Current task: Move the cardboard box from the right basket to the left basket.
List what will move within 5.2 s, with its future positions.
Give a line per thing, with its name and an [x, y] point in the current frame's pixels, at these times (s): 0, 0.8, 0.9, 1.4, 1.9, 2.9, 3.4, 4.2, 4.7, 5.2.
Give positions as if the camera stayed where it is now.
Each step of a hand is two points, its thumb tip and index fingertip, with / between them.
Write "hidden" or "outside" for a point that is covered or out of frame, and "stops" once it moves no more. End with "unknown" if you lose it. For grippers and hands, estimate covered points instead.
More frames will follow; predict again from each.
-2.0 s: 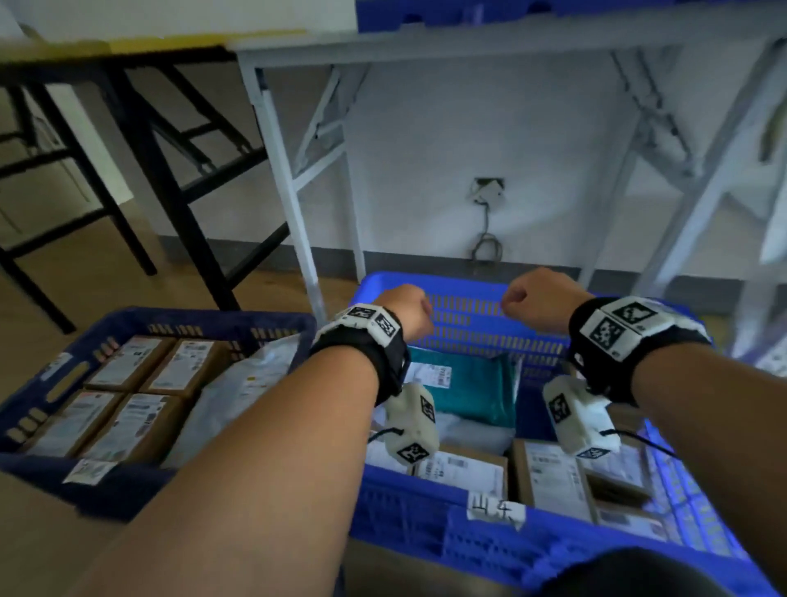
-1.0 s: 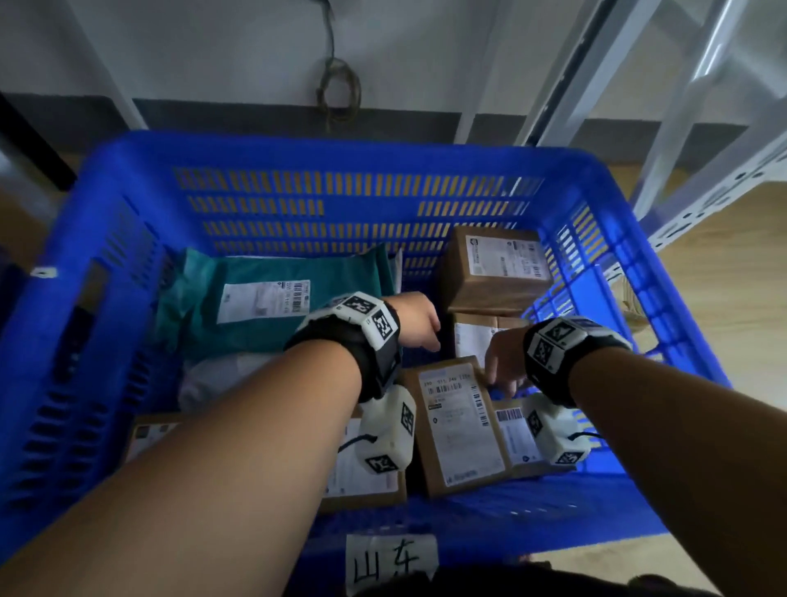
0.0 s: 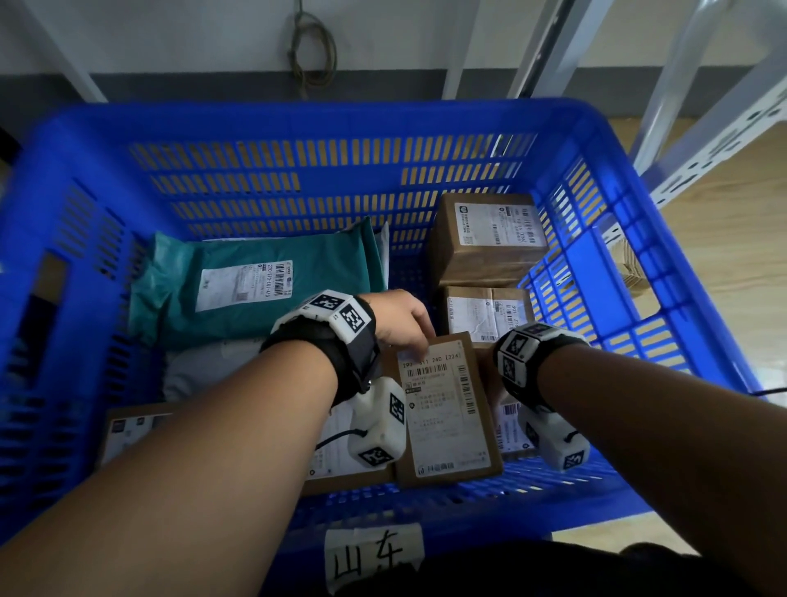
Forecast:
small cardboard box with barcode and QR label: [514, 428] [521, 422] [526, 424] [533, 403] [533, 384] [502, 312] [435, 238] [402, 257] [411, 240] [464, 174]
cardboard box with white shipping label: [443, 411] [441, 409] [442, 411] [441, 384] [447, 412] [532, 411] stops
left hand: [419, 356]/[436, 342] [416, 344]/[433, 333] [427, 334]/[435, 332] [481, 306]/[446, 308] [477, 319]/[442, 326] [436, 335]/[415, 270] [407, 275]/[388, 190] [358, 221]/[371, 195] [359, 245]/[369, 221] [421, 238]/[410, 211]
right hand: [478, 428]/[453, 377] [511, 413]/[480, 357] [517, 413]/[478, 356] [547, 393]/[506, 346] [547, 337]/[514, 321] [524, 264]/[505, 239] [518, 213]/[474, 128] [470, 150]/[457, 145] [488, 139]/[465, 149] [571, 135]/[536, 159]

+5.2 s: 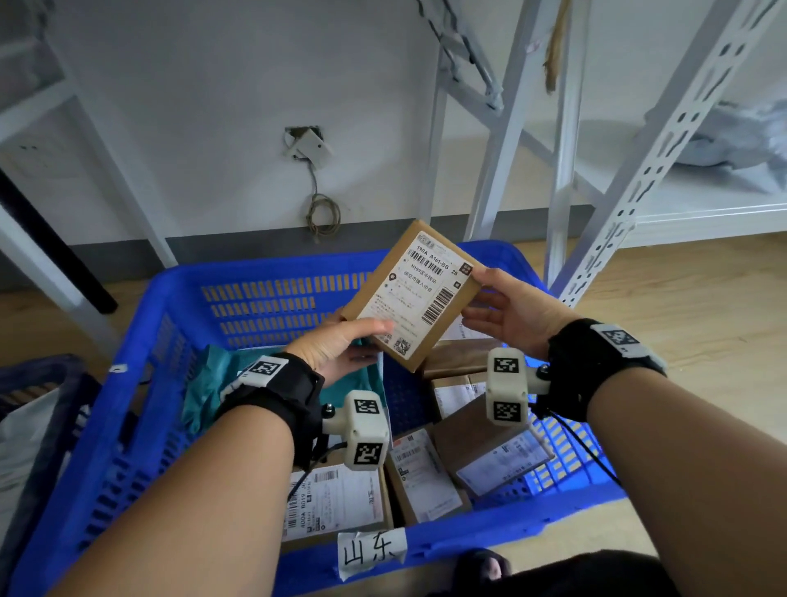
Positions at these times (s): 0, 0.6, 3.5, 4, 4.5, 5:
small cardboard box with barcode and QR label: [413, 295] [435, 357] [475, 366] stops
cardboard box with white shipping label: [492, 447] [492, 447] [492, 447] [494, 425] [496, 402] [462, 305]
left hand: [394, 332]/[390, 317] [410, 350]/[399, 361] [404, 394]/[410, 403] unknown
right hand: [471, 271]/[461, 283] [503, 426]/[489, 373] [495, 458]/[502, 450] unknown

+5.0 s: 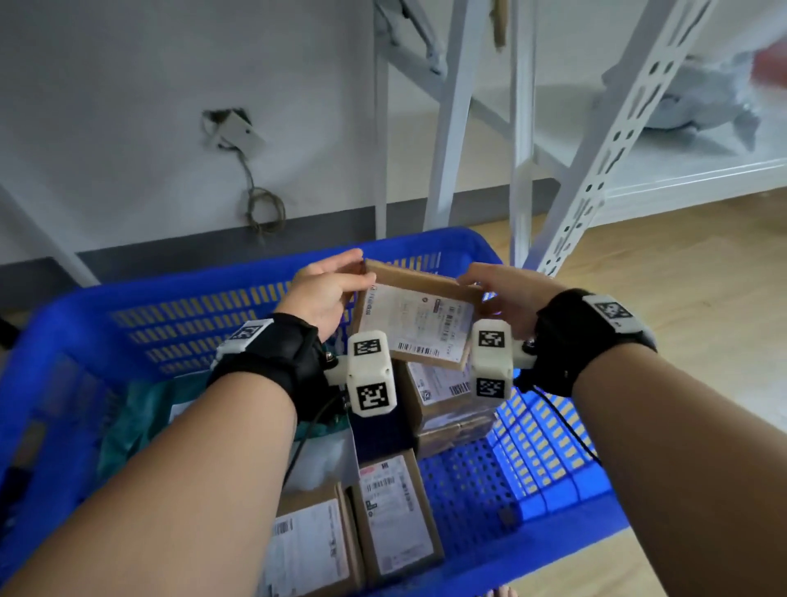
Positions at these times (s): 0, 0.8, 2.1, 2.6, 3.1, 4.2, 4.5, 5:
cardboard box with white shipping label: [416, 315] [422, 295] stops
cardboard box with red-marked label: [395, 515] [395, 515] [395, 515] [399, 511] [404, 507] [440, 370] [451, 361] [458, 359]
left hand: [373, 284]/[366, 256] [403, 311]/[388, 321] unknown
right hand: [456, 287]/[465, 294] [465, 300]/[466, 320] [431, 466]/[426, 442] unknown

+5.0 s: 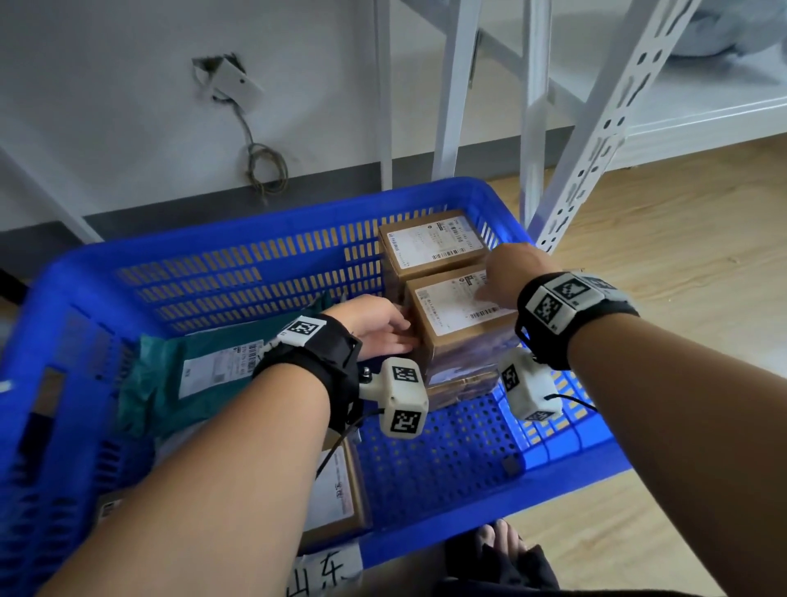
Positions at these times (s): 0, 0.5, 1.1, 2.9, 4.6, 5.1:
flat cardboard box with white label: [327, 495] [327, 495] [304, 499] [412, 469] [487, 457] [487, 457]
flat cardboard box with barcode label: [145, 516] [145, 516] [145, 516] [145, 516] [145, 516] [173, 534]
left hand: [403, 331]/[416, 319] [209, 395]/[215, 396] [266, 468]/[267, 471] [344, 431]/[335, 447] unknown
right hand: [485, 286]/[499, 286] [335, 345]/[353, 352] [317, 497]/[325, 449] [386, 462]/[384, 437] unknown

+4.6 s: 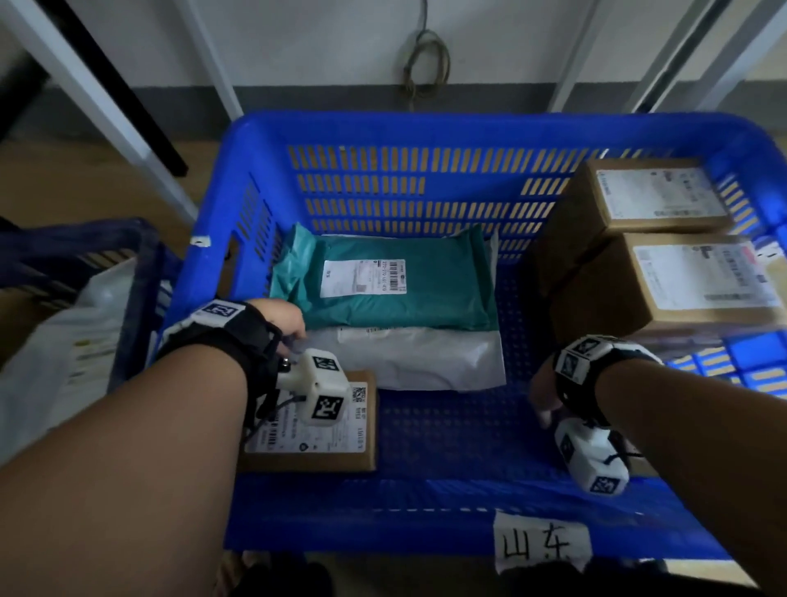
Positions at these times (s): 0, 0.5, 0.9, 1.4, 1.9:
flat cardboard box with barcode label: [307, 425] [316, 430] [326, 437] [454, 436] [548, 441]

